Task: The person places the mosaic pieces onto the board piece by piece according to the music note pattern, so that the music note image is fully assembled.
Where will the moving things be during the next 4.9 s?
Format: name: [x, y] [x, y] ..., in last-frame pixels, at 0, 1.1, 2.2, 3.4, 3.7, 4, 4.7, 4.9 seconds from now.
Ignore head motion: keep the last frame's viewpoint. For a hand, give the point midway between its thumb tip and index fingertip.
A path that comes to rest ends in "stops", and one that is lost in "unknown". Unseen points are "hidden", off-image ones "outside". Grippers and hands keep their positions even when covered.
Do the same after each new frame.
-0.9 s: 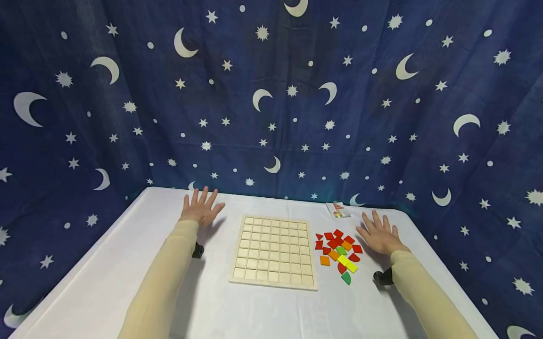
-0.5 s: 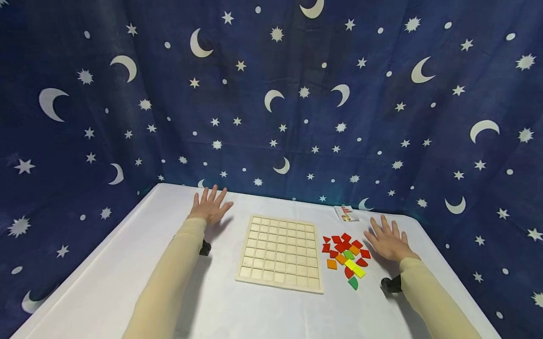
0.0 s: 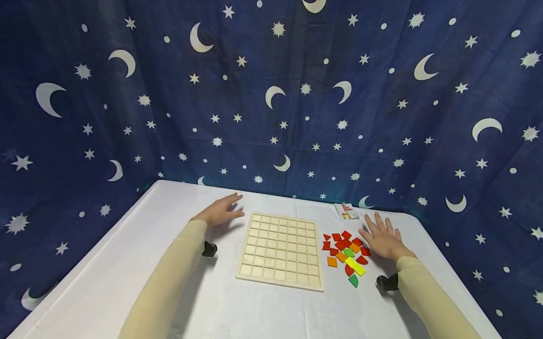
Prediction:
red square tile: [346, 234] [346, 234] [345, 232] [330, 218] [299, 217] [287, 217] stops
left hand: [244, 205] [252, 230] stops
right hand: [366, 226] [354, 227] [348, 233] [331, 220] [299, 218] [286, 219] stops

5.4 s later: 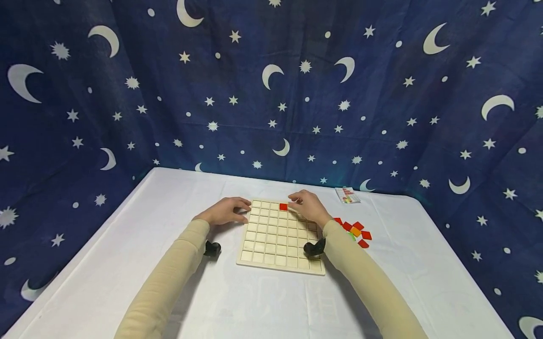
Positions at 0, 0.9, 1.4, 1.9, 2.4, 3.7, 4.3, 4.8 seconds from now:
red triangle tile: [328, 222] [328, 222] [327, 221] [326, 219] [326, 218] [324, 214] [315, 202] [296, 205]
right hand: [291, 203] [333, 221] [329, 223] [329, 219] [328, 218] [325, 217] [314, 205] [295, 208]

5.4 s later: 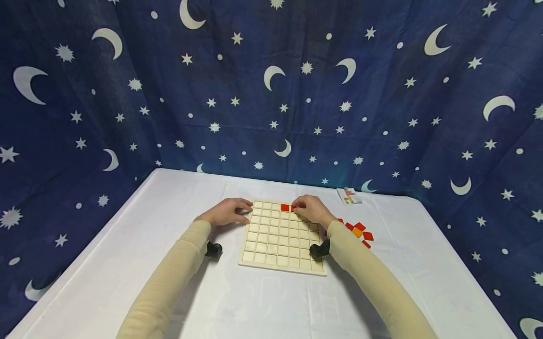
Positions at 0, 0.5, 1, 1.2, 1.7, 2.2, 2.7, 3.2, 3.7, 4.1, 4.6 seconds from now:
red square tile: hidden hidden hidden hidden [339, 222] [338, 220] [335, 217] [334, 216] [332, 213] [308, 210] [289, 212]
right hand: [295, 209] [294, 209] [314, 207] [326, 212] [344, 221] [340, 221] [337, 218] [337, 218] [334, 215] [309, 212] [290, 214]

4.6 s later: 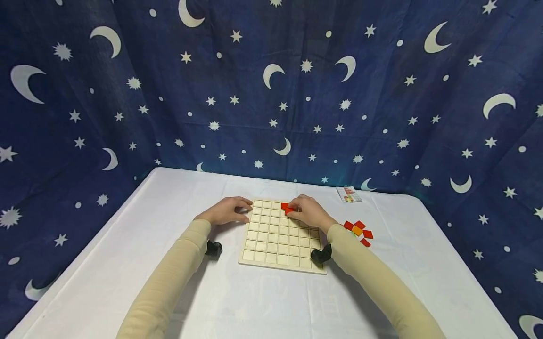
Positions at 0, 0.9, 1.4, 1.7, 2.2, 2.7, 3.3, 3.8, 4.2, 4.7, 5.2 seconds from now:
red triangle tile: [330, 227] [330, 227] [330, 227] [330, 227] [329, 225] [330, 219] [324, 215] [299, 212] [294, 213] stops
right hand: [290, 213] [288, 213] [324, 210] [333, 224] [331, 227] [330, 222] [324, 218] [298, 216] [294, 216] [293, 215] [309, 208]

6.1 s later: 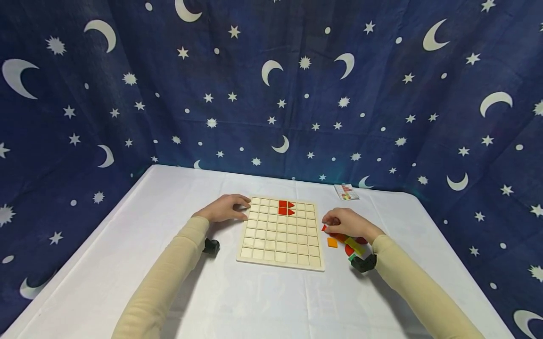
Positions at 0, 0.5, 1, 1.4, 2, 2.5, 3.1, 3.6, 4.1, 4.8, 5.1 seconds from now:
red triangle tile: [325, 229] [324, 225] [325, 222] [325, 219] [325, 219] [317, 213] [302, 212] [314, 209] [323, 210] stops
right hand: [327, 229] [328, 227] [326, 227] [326, 224] [326, 223] [316, 217] [302, 216] [313, 213] [324, 213] [345, 226] [340, 228]

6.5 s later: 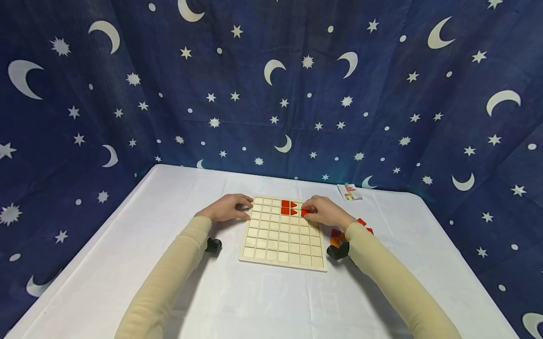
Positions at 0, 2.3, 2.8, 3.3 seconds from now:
red square tile: [305, 213] [297, 212] [293, 212] [291, 212]
right hand: [306, 214] [297, 213] stops

